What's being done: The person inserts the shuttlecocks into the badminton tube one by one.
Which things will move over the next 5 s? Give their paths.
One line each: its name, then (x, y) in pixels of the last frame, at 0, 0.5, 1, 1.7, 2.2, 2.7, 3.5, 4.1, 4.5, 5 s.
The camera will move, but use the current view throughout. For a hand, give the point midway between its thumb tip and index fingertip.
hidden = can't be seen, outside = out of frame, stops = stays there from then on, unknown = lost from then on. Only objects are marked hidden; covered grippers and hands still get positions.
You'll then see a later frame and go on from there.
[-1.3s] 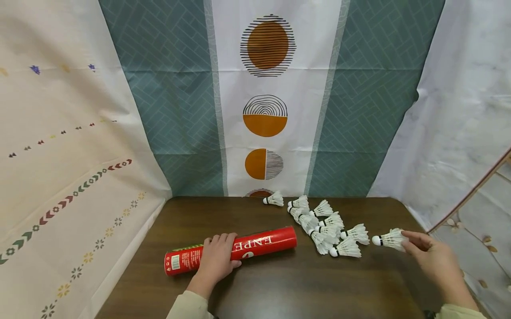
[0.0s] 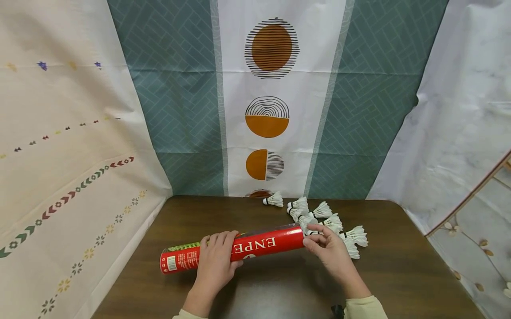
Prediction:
white feather shuttlecock: (351, 250) (351, 250) (351, 250) (351, 250) (351, 250) (344, 252) (344, 248) (315, 245) (310, 245) (309, 246)
left hand: (238, 250) (239, 250) (239, 251) (236, 255) (237, 257) (237, 259) stops
right hand: (303, 235) (298, 239) (296, 240) (348, 229) (363, 239) (351, 246) (351, 243) (320, 240) (311, 242) (304, 245)

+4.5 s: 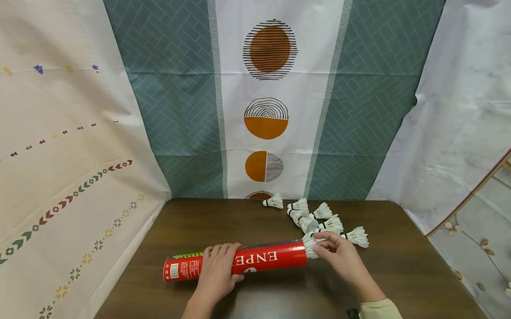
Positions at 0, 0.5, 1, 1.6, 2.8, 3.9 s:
white feather shuttlecock: (356, 237) (356, 237) (356, 237) (356, 237) (356, 237) (340, 243)
right hand: (311, 244) (305, 246) (301, 249) (298, 245) (365, 233) (351, 237)

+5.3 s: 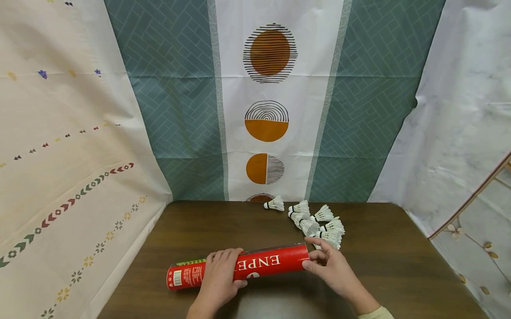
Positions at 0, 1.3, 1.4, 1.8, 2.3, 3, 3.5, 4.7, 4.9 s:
white feather shuttlecock: (322, 248) (322, 248) (322, 248) (320, 249) (310, 245) (310, 256) hidden hidden hidden
right hand: (302, 252) (323, 246) (321, 245) (320, 245) (318, 248) (310, 252) (304, 250) (340, 236) (342, 236)

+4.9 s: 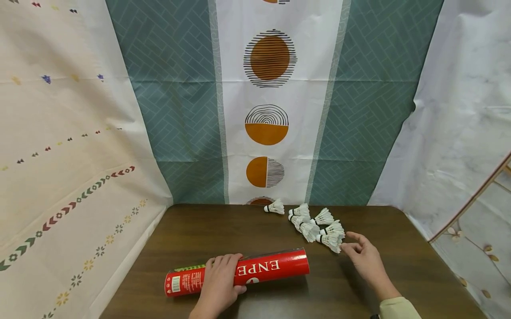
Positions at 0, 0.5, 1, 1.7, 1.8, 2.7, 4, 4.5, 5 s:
red shuttlecock tube: (237, 272) (235, 274) (234, 275) (237, 271) (238, 271) (238, 269) (237, 265) stops
white feather shuttlecock: (331, 241) (331, 241) (329, 241) (317, 252) (314, 254) hidden hidden hidden hidden
left hand: (243, 275) (241, 276) (240, 277) (243, 272) (243, 272) (244, 270) (242, 268) (242, 265) (241, 264)
right hand: (342, 239) (338, 241) (333, 242) (321, 246) (315, 248) (302, 245) (313, 237) (339, 223) (342, 226)

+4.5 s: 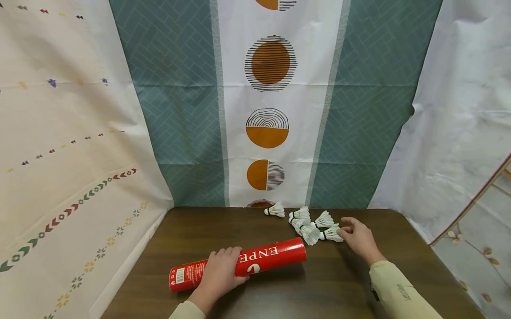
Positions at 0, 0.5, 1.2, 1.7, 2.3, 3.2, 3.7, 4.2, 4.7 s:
white feather shuttlecock: (332, 234) (335, 235) (318, 240) (306, 242) hidden hidden hidden hidden hidden
right hand: (339, 226) (342, 228) (326, 232) (302, 237) (299, 240) (298, 241) (315, 231) (313, 227) (311, 227)

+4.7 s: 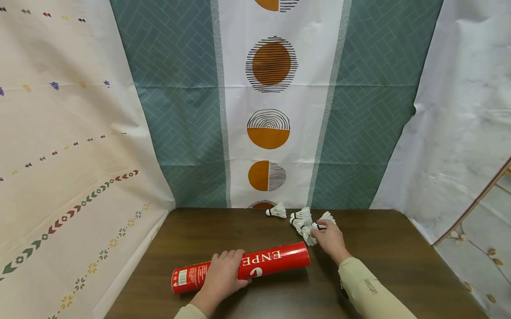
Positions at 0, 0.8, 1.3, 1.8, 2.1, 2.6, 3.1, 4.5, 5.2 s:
white feather shuttlecock: (310, 235) (324, 239) hidden hidden hidden hidden hidden hidden hidden
white feather shuttlecock: (326, 220) (326, 220) (326, 220) (326, 220) (326, 220) (324, 221) (322, 222) (311, 242) hidden
right hand: (313, 227) (333, 230) (310, 241) (306, 245) (305, 246) (331, 219) (325, 222) (306, 245) (304, 236)

